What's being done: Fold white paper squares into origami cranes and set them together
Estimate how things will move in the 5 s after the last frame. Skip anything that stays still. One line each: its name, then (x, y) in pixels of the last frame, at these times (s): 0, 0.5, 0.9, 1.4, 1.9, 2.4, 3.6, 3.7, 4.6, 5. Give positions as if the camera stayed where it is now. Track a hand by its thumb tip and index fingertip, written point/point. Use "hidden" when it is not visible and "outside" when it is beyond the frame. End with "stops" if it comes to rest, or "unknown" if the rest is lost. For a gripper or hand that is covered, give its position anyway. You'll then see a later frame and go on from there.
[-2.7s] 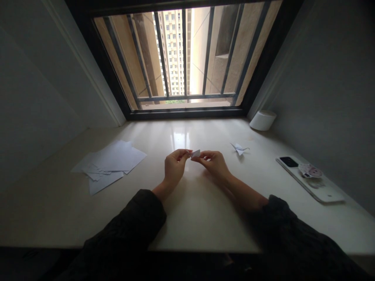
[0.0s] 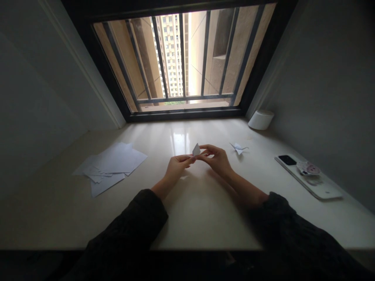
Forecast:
left hand: (196, 158)/(196, 159) (191, 153)/(193, 156) (190, 156)/(192, 160) (189, 155)/(191, 159) (194, 155)/(191, 151) (192, 154)/(193, 152) (192, 153)/(194, 164) (193, 153)/(194, 163) (190, 150)/(192, 164) (188, 150)/(191, 163)
right hand: (196, 156)/(197, 150) (200, 149)/(195, 150) (200, 151)/(196, 154) (199, 153)/(196, 156) (199, 153)/(199, 153) (198, 153)/(199, 156) (199, 154)/(197, 160) (197, 153)/(197, 160) (201, 150)/(200, 160) (203, 149)/(201, 160)

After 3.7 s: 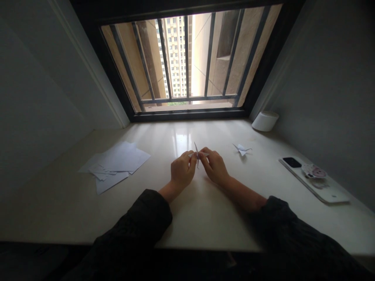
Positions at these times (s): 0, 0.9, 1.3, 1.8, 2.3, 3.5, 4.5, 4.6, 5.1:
left hand: (196, 154)/(197, 164) (192, 151)/(194, 165) (191, 151)/(194, 164) (192, 152)/(194, 165) (196, 154)/(194, 164) (194, 152)/(194, 164) (195, 153)/(194, 155) (196, 154)/(195, 155) (201, 157)/(202, 153)
right hand: (199, 154)/(199, 161) (204, 151)/(202, 161) (206, 151)/(203, 162) (205, 152)/(204, 162) (201, 155)/(202, 164) (202, 149)/(203, 160) (202, 156)/(196, 149) (203, 155)/(196, 150) (206, 156)/(201, 157)

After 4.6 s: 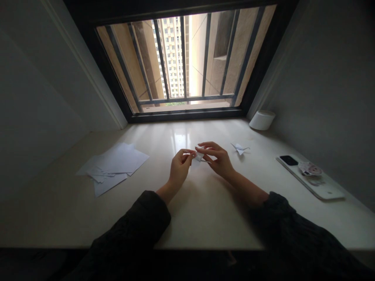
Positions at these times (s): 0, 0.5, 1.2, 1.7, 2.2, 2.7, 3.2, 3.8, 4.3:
white origami crane: (198, 157) (202, 158) (196, 155) (192, 154) (193, 153) (192, 153) (189, 151) (193, 153) (195, 156)
left hand: (195, 153)/(194, 155) (200, 156)/(201, 152) (192, 151)/(192, 145) (189, 150)/(188, 145) (190, 150)/(190, 149) (189, 149)/(189, 149) (184, 148)/(186, 148) (189, 151)/(191, 151) (189, 152)/(192, 152)
right hand: (202, 155)/(195, 149) (206, 155)/(200, 157) (199, 156)/(200, 164) (193, 157)/(190, 162) (194, 157)/(194, 161) (191, 161)/(193, 164) (199, 150)/(199, 147) (199, 151)/(200, 154) (200, 155)/(201, 153)

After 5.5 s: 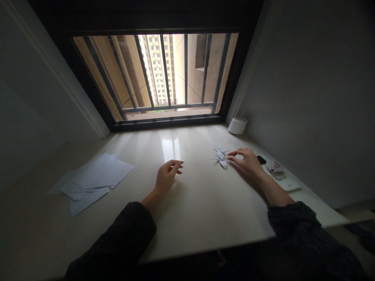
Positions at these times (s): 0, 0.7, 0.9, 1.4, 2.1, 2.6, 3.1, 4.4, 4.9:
white paper square: hidden hidden (99, 184) (132, 149) (178, 161) (182, 161) (181, 160) (180, 164) (179, 161)
left hand: (181, 163)/(183, 164) (124, 171)/(110, 162) (115, 180)/(102, 178) (135, 154)/(134, 161) (179, 158)/(179, 159) (180, 158)/(179, 156) (180, 159)/(178, 156) (181, 162)/(182, 160) (178, 158)/(178, 158)
right hand: (228, 158)/(229, 156) (173, 170)/(172, 169) (175, 170)/(174, 168) (174, 171)/(173, 168) (181, 161)/(180, 161) (186, 156)/(185, 151) (184, 158)/(183, 152) (183, 160)/(181, 155) (184, 158)/(190, 147)

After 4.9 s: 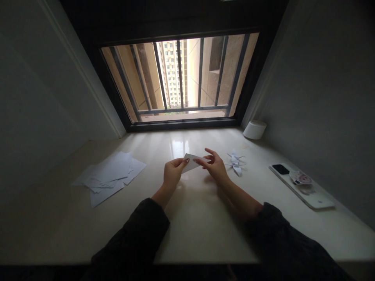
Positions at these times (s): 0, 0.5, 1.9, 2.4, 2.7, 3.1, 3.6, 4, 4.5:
white paper square: (191, 162) (194, 162) (194, 158) (193, 158) (194, 158) (194, 157) (190, 156) (190, 160) (196, 153)
left hand: (190, 159)/(190, 159) (192, 160)/(192, 160) (191, 158)/(192, 159) (197, 165)/(196, 167) (196, 165)/(196, 166) (196, 165)/(196, 166) (191, 164)/(190, 165) (190, 164)/(185, 168) (191, 162)/(179, 149)
right hand: (196, 160)/(203, 150) (192, 163)/(191, 164) (195, 164)/(199, 169) (201, 157)/(202, 163) (206, 154)/(208, 158) (208, 152)/(209, 157) (213, 148)/(208, 147) (198, 162)/(199, 164) (198, 161)/(198, 166)

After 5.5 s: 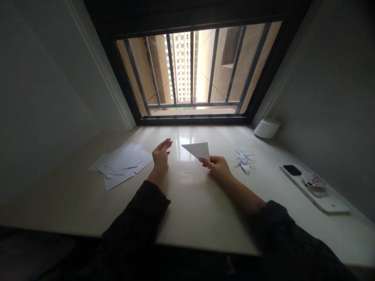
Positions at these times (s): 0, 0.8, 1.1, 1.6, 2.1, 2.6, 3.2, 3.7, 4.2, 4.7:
white paper square: (199, 151) (199, 151) (197, 149) (199, 149) (195, 148) (194, 151) (191, 151) (194, 156) (199, 152) (198, 149)
left hand: (171, 140)/(171, 140) (185, 145)/(193, 153) (184, 144)/(192, 152) (185, 146)/(192, 153) (179, 145)/(189, 153) (190, 150)/(189, 147) (186, 147)/(188, 153) (191, 152)/(193, 155) (190, 152)/(191, 149) (185, 150)/(185, 154)
right hand: (200, 160)/(201, 163) (202, 158)/(204, 164) (203, 157)/(205, 162) (207, 153)/(207, 158) (206, 153)/(205, 154) (204, 154)/(204, 150) (200, 155)/(199, 147) (198, 157)/(201, 157) (202, 152)/(199, 152) (208, 149)/(207, 150)

